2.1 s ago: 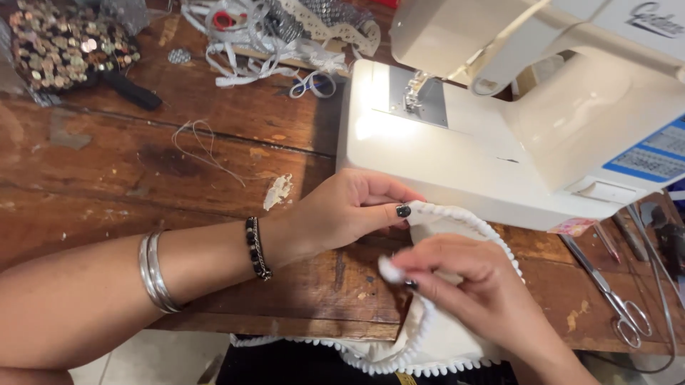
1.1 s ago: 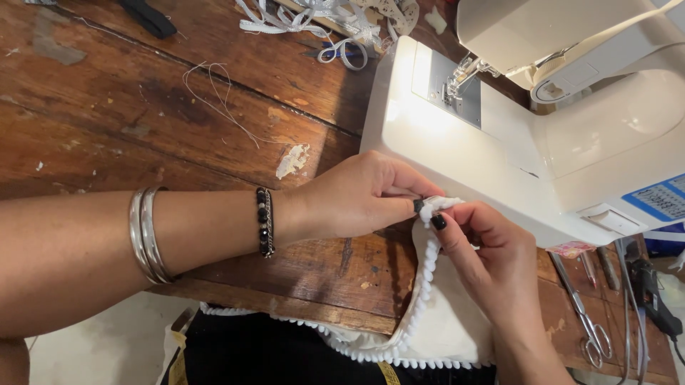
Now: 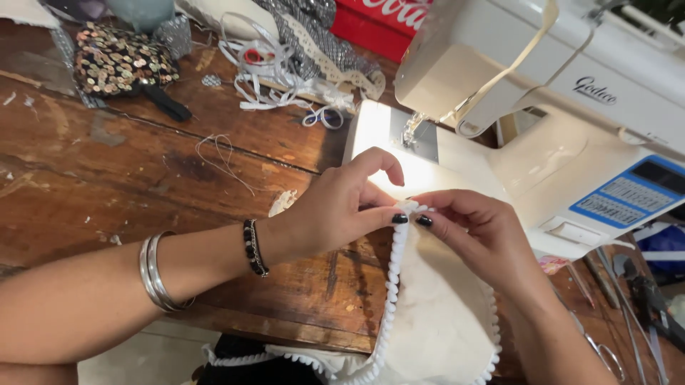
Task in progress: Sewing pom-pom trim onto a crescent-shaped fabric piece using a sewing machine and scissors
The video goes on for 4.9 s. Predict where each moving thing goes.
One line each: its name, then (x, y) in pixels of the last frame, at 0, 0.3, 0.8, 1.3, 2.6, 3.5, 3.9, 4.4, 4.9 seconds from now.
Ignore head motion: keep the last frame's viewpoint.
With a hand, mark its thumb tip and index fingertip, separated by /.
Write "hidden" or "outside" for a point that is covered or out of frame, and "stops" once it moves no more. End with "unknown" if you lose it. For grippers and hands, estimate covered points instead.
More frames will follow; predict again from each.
white fabric piece with pom-pom trim: (439, 305) (438, 296) (443, 305) (453, 329) outside outside outside outside outside
left hand: (399, 214)/(392, 188) (398, 208)/(402, 181) (411, 205)/(407, 180) (428, 234)/(433, 263) outside outside outside outside outside
right hand: (423, 216)/(410, 207) (418, 217)/(416, 204) (415, 217)/(418, 203) (444, 208)/(448, 202) outside outside outside outside outside

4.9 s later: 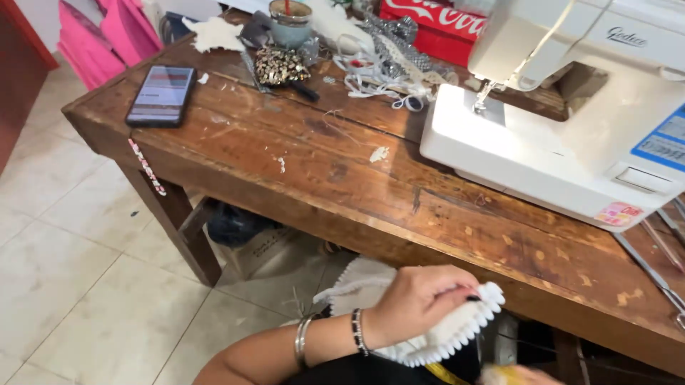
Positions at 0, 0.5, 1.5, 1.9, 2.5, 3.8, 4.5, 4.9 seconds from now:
white fabric piece with pom-pom trim: (444, 332) (480, 344) (480, 351) (484, 345) (481, 349) (484, 355) stops
left hand: (471, 294)/(479, 289) (488, 323)/(495, 324) (493, 329)/(496, 332) (493, 327)/(496, 331) (490, 321)/(502, 325) (494, 334)/(499, 337) (492, 340)/(500, 338) (489, 344)/(494, 343)
right hand: outside (528, 335)/(520, 327) (519, 338)/(514, 335) (529, 338)/(511, 333) (513, 338)/(508, 336) (517, 358)/(511, 345) (508, 349)/(505, 347) (628, 334)/(609, 320)

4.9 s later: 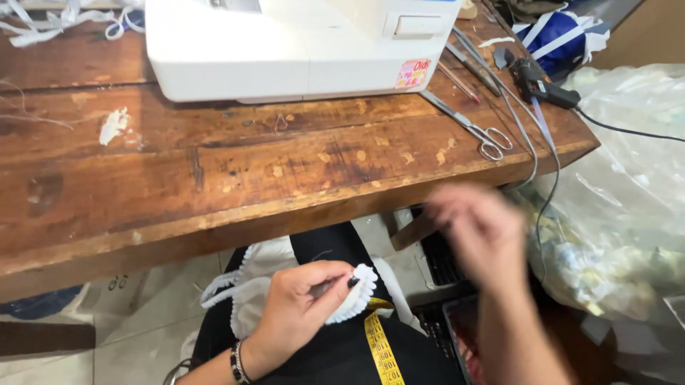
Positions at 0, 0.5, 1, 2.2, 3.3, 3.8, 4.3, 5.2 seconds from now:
white fabric piece with pom-pom trim: (351, 301) (344, 302) (332, 300) (343, 300) (345, 294) (350, 295) stops
silver scissors: (466, 123) (462, 123) (489, 149) (393, 274) (444, 127) stops
left hand: (350, 287)/(355, 282) (340, 283)/(346, 274) (331, 275)/(339, 271) (344, 279)/(351, 270) (343, 274)/(348, 271) (343, 277)/(352, 268) (341, 282)/(350, 276) (347, 283)/(353, 275)
right hand: (451, 209)/(435, 201) (500, 143)/(489, 119) (521, 184)/(523, 159) (403, 299)/(421, 273) (383, 249)/(364, 248) (369, 260)/(366, 261) (373, 262)/(369, 261) (371, 282)/(367, 271)

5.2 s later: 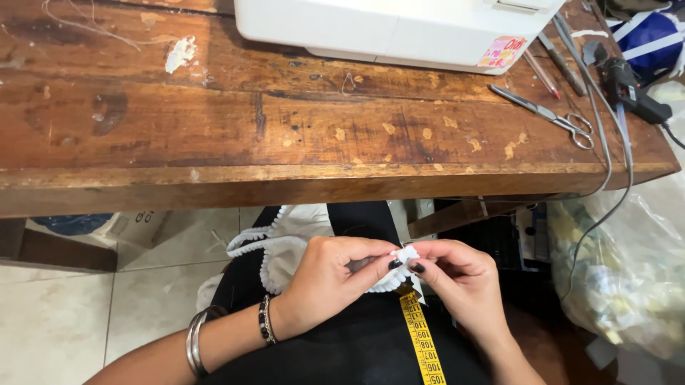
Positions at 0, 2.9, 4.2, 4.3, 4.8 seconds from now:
white fabric piece with pom-pom trim: (394, 275) hidden (371, 261) (369, 267) (381, 265)
black sequined pincushion: hidden outside (239, 98) stops
right hand: (413, 264)/(410, 251) outside (290, 65)/(285, 68) (354, 110)/(346, 111) (432, 258)/(433, 256)

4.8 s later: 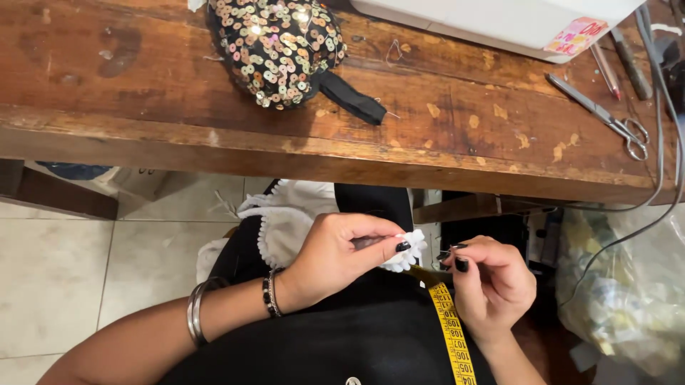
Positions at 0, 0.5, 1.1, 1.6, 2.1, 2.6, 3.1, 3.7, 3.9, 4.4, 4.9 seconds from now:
blue-headed sewing pin: (444, 252) (432, 249) (428, 254) (431, 265) (424, 263) (426, 263) (429, 265) (437, 263) (427, 263) (435, 259) (427, 262)
left hand: (400, 243)/(407, 241) (403, 244)/(410, 245) (404, 250)/(411, 249) (402, 242)/(406, 242) (405, 248)/(408, 247) (404, 258)/(410, 255) (408, 266)/(409, 260) stops
right hand: (462, 256)/(462, 253) (449, 253)/(450, 252) (431, 260)/(435, 255) (444, 271)/(447, 266) (432, 265)/(436, 263) (434, 271)/(440, 267) (431, 277)/(440, 274) (446, 268)/(449, 265) (429, 274)/(438, 274) (439, 266)/(440, 263) (441, 250)/(436, 255)

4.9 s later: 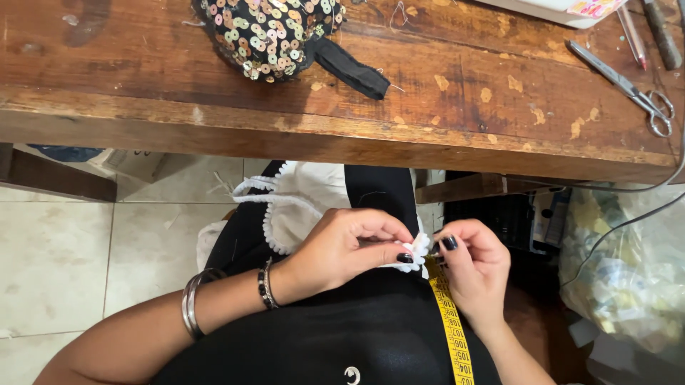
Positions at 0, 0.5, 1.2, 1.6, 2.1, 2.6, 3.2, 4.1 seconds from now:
white fabric piece with pom-pom trim: (414, 255) (410, 257) (414, 257) (413, 248) (426, 236) (479, 241) (493, 246) (490, 259)
blue-headed sewing pin: (431, 248) hidden hidden (443, 239) (466, 222) (527, 222) (639, 221) hidden
left hand: (408, 254)/(416, 245) (399, 249)/(413, 244) (400, 249)/(416, 249) (396, 241)/(418, 232) (423, 230)/(438, 201) (454, 219)/(465, 217) (488, 230)/(504, 196) (481, 236)/(477, 228)
right hand: (447, 236)/(441, 241) (433, 230)/(428, 237) (442, 248)/(430, 239) (428, 242)/(428, 234) (441, 225)/(438, 209) (558, 210)/(557, 204) (597, 208)/(597, 203) (540, 245)/(540, 232)

